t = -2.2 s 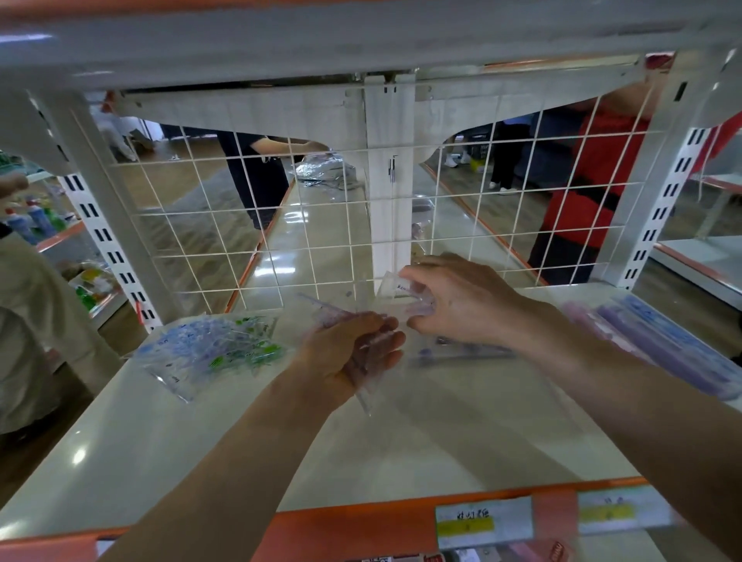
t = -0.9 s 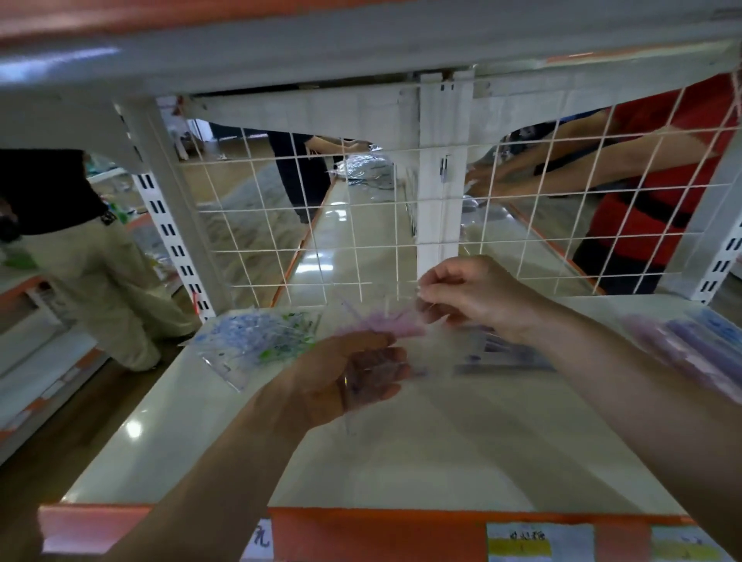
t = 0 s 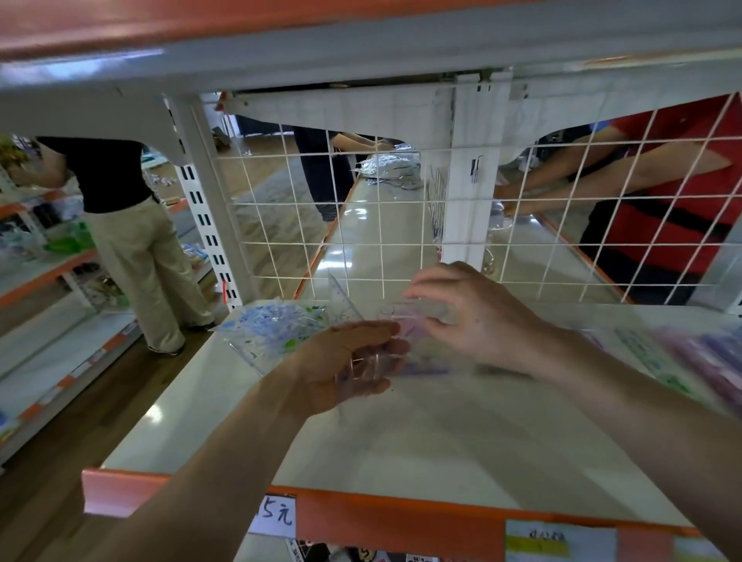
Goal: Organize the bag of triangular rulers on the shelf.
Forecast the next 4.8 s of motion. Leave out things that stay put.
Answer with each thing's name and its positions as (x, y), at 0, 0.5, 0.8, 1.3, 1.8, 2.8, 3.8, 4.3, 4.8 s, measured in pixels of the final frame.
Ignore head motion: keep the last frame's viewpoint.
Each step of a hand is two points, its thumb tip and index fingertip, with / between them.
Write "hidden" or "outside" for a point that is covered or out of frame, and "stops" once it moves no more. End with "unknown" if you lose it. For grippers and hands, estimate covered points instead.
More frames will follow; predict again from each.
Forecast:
bunch of clear pink and purple triangle rulers: (354, 353) (351, 355) (309, 342) (317, 356) (347, 333) (353, 333) (309, 321) (320, 319) (468, 272)
pink triangle ruler: (406, 321) (402, 332) (399, 325) (389, 325) hidden hidden hidden hidden hidden
pink triangle ruler: hidden hidden hidden hidden (368, 340) (388, 321) (395, 333) (399, 325) (399, 324)
left hand: (397, 332)/(406, 331) (394, 337)/(401, 341) (338, 331)/(342, 332) (347, 344)/(351, 345) (366, 309)/(367, 314) (355, 322)/(360, 316) (302, 315)/(306, 314) (324, 309)/(325, 311) (450, 287)/(454, 291)
right hand: (417, 314)/(401, 290) (385, 357)/(381, 317) (402, 351)/(412, 320) (397, 375)/(402, 350) (374, 313)/(379, 322) (409, 311)/(410, 315) (413, 358)/(419, 345) (404, 356)/(395, 325) (477, 277)/(474, 282)

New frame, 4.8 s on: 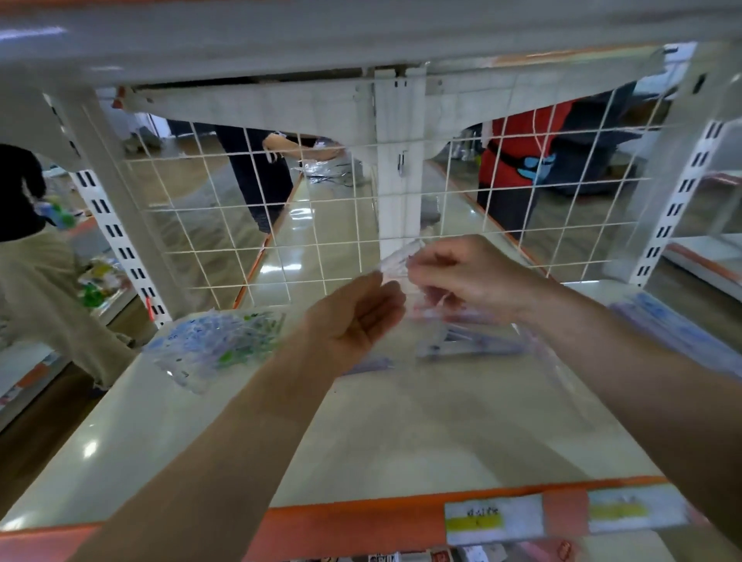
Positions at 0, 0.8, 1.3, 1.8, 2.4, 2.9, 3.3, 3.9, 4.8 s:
bunch of clear pink and purple triangle rulers: (400, 267) (450, 310) (447, 333) (458, 339) (445, 336) hidden hidden hidden hidden
bunch of blue-patterned triangle rulers: (195, 343) (195, 343) (195, 343) (195, 343) (195, 343) (195, 343) (195, 343) (184, 351) (182, 351)
left hand: (385, 282)/(388, 286) (444, 308)/(453, 308) (430, 330)/(424, 324) (442, 347)/(429, 342) (424, 336)/(417, 312) (200, 365)/(197, 348) (188, 328)/(165, 328) (201, 336)/(176, 338) (194, 339)/(167, 327)
right hand: (408, 271)/(406, 276) (455, 334)/(455, 309) (461, 351)/(465, 327) (473, 359)/(491, 348) (451, 338)/(461, 324) (265, 326)/(274, 322) (233, 339)/(252, 320) (205, 338)/(224, 319) (232, 348)/(256, 311)

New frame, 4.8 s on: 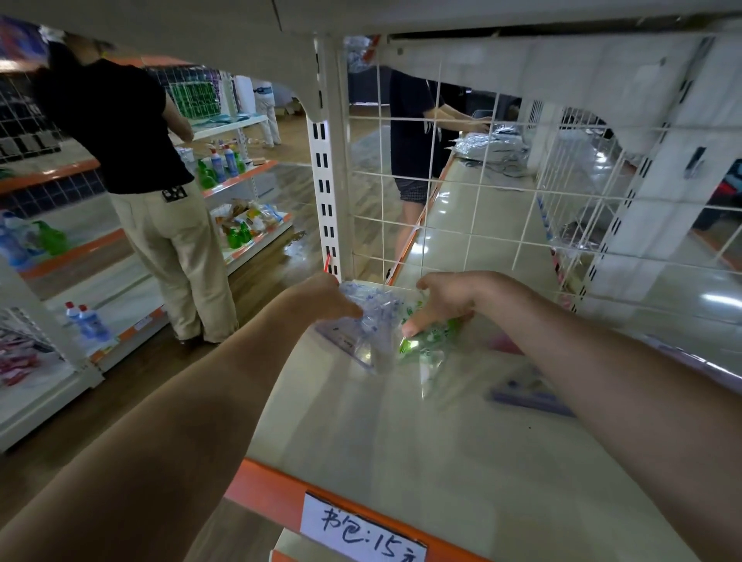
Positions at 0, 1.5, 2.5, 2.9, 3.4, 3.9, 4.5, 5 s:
bunch of green-patterned triangle rulers: (427, 336) (549, 327) (471, 328) (477, 327) (481, 325) (474, 322) (477, 329) (509, 345)
green-patterned isosceles triangle ruler: hidden hidden (548, 461) (539, 456) (533, 434) (545, 457) stops
bunch of blue-patterned triangle rulers: (362, 322) (482, 391) stops
left hand: (362, 309)/(335, 289) (543, 310)/(551, 322) (463, 299)/(473, 308) (471, 300)/(482, 307) (471, 298)/(481, 305) (468, 296)/(478, 303) (467, 302)/(476, 309) (502, 324)/(510, 323)
right hand: (402, 332)/(421, 296) (593, 353)/(589, 309) (600, 485)/(611, 476) (548, 454)/(525, 429) (543, 431)/(526, 426) (568, 398)/(558, 362) (563, 386)/(549, 386) (586, 326)/(572, 335)

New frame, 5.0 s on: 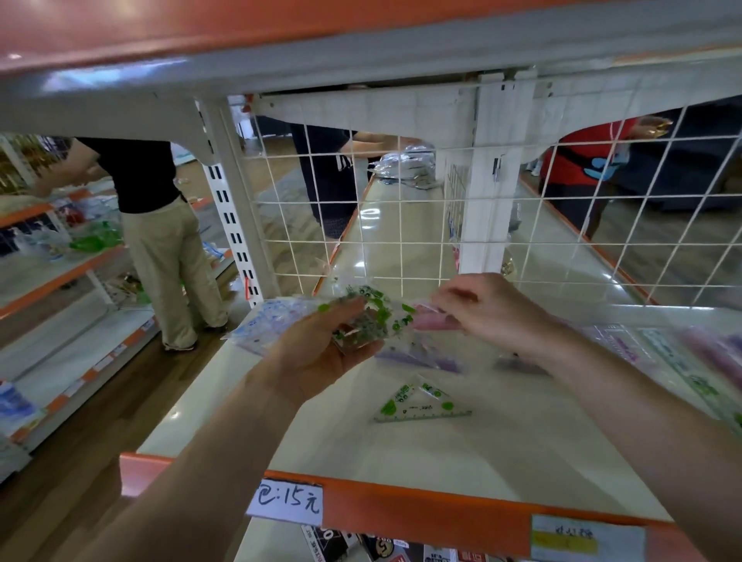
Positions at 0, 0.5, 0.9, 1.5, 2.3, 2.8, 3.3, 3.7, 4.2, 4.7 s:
bunch of green-patterned triangle rulers: (371, 319) (392, 319) (444, 312) (481, 340) (451, 319) (481, 318) (478, 331) (457, 324) (471, 335) (467, 356)
long green-patterned triangle ruler: hidden (435, 285) (502, 275) (553, 347) (565, 414) (593, 417) stops
long green-patterned triangle ruler: hidden hidden hidden hidden hidden (537, 320) (553, 325) (569, 393) (559, 407) (578, 409)
left hand: (368, 305)/(376, 304) (391, 310)/(405, 302) (454, 294)/(465, 298) (509, 326)/(512, 331) (470, 304)/(469, 306) (498, 309)/(507, 298) (491, 314)/(507, 312) (469, 306)/(479, 305) (483, 321)/(495, 317) (489, 339)/(491, 333)
right hand: (429, 297)/(426, 306) (464, 283)/(464, 304) (470, 319)/(479, 343) (555, 359)/(544, 325) (583, 426)/(585, 408) (549, 329)/(543, 328) (560, 339)/(576, 329) (592, 409)/(613, 401) (590, 426)/(603, 419) (497, 308)/(486, 295)

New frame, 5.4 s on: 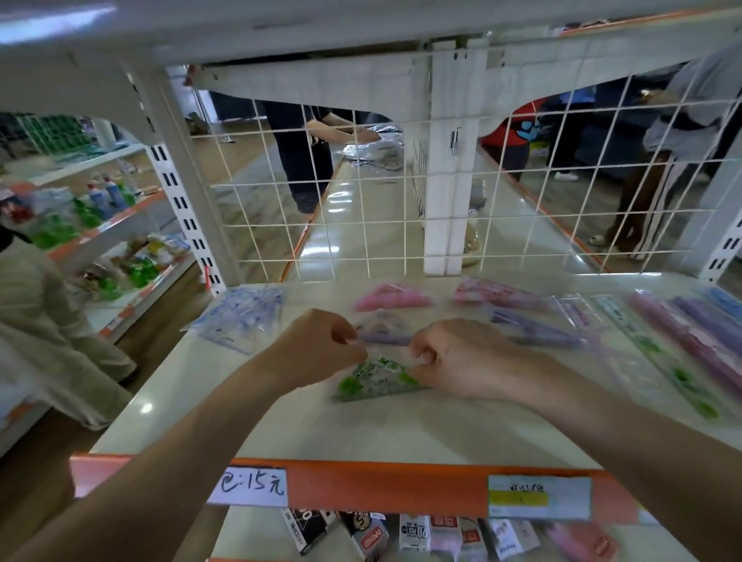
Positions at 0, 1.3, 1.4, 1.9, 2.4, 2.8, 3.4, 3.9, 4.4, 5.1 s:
bunch of blue-patterned triangle rulers: (239, 317) (242, 312) (243, 312) (179, 328) (187, 279) (307, 303) (256, 298) (270, 301) stops
clear transparent triangle ruler: hidden hidden hidden hidden hidden hidden (372, 294) (366, 304) (385, 282) (381, 325)
left hand: (365, 350)/(360, 339) (212, 310)/(200, 308) (216, 310)/(205, 315) (184, 326)/(193, 333) (194, 299)/(207, 287) (331, 327)/(344, 308) (277, 307)/(290, 291) (291, 307)/(302, 291) stops
right hand: (406, 363)/(402, 346) (243, 312)/(274, 294) (244, 316)/(270, 298) (188, 329)/(194, 325) (218, 285)/(215, 261) (338, 289)/(335, 268) (387, 295)/(379, 295) (374, 312)/(373, 295) (400, 292)/(397, 282) (389, 333)/(402, 312)

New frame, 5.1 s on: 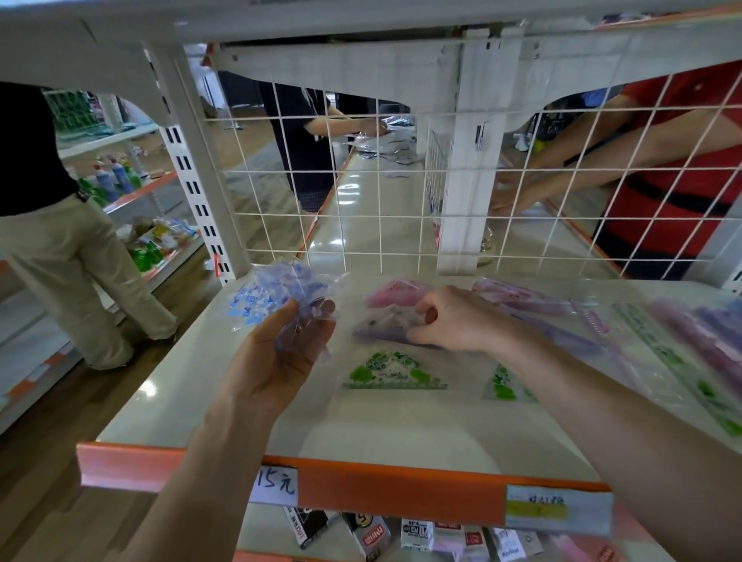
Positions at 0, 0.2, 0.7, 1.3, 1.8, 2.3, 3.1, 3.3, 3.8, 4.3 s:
bunch of blue-patterned triangle rulers: (278, 297) (282, 294) (295, 289) (284, 288) (288, 289) (304, 295) (269, 294) (266, 296) (279, 293) (304, 295)
clear transparent triangle ruler: hidden hidden hidden (368, 275) (335, 289) (353, 306) (395, 296) (396, 301) (396, 317) hidden
left hand: (301, 299)/(313, 283) (306, 300)/(316, 284) (321, 307)/(332, 293) (310, 304)/(322, 294) (314, 306)/(325, 292) (327, 311)/(335, 306) (297, 299)/(299, 297) (295, 302)/(294, 300) (305, 300)/(306, 299) (326, 305)/(338, 299)
right hand: (403, 331)/(415, 310) (404, 332)/(407, 306) (360, 289)/(356, 293) (398, 258)/(389, 267) (364, 289)/(362, 303) (374, 274)/(351, 243) (408, 312)/(425, 307) (406, 314)/(427, 314) (399, 313)/(409, 313) (335, 292)/(340, 286)

